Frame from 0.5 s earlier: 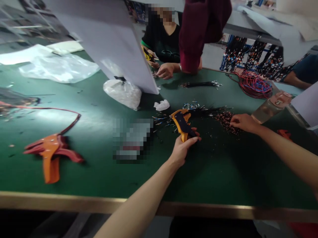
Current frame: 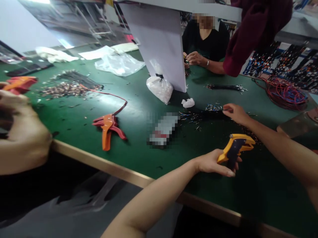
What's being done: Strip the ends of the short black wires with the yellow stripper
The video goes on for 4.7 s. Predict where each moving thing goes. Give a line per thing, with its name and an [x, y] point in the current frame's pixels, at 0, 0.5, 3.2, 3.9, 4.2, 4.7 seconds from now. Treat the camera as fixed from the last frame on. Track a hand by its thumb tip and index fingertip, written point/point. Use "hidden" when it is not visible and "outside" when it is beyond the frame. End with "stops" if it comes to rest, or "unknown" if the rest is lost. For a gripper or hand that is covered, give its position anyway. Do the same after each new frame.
yellow and navy wire stripper: [235, 149] [237, 151] [236, 157] [251, 199] [244, 200] [241, 196]
left hand: [236, 180]/[242, 165] [238, 187]/[243, 169] [223, 189]/[243, 184] [232, 227]/[236, 223] [230, 230]/[235, 221] [220, 213]/[236, 220]
right hand: [223, 112]/[221, 108] [208, 120]/[206, 119] unknown

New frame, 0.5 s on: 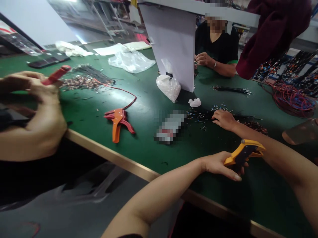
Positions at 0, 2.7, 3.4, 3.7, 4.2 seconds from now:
yellow and navy wire stripper: [243, 153] [243, 158] [256, 201] [248, 201] [244, 198]
left hand: [244, 187]/[249, 171] [230, 188]/[249, 185] [237, 226]/[240, 224] [233, 229]/[238, 222] [222, 213]/[238, 222]

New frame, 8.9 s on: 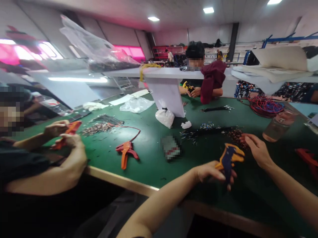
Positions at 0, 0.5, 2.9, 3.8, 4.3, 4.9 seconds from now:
yellow and navy wire stripper: [229, 159] [236, 133] [233, 150] [220, 143] [228, 151] [231, 154]
short black wire: hidden [245, 159] [251, 159] [250, 150] stops
left hand: [223, 180]/[234, 176] [247, 149]/[242, 142] [239, 166]/[239, 155] [229, 159]/[227, 155] [233, 167]/[232, 163] [238, 172]/[235, 168]
right hand: [241, 136]/[237, 136] [247, 158]/[238, 160] [249, 156]/[246, 162] [253, 148]/[245, 151] [255, 146]/[251, 149] [254, 147]/[249, 150]

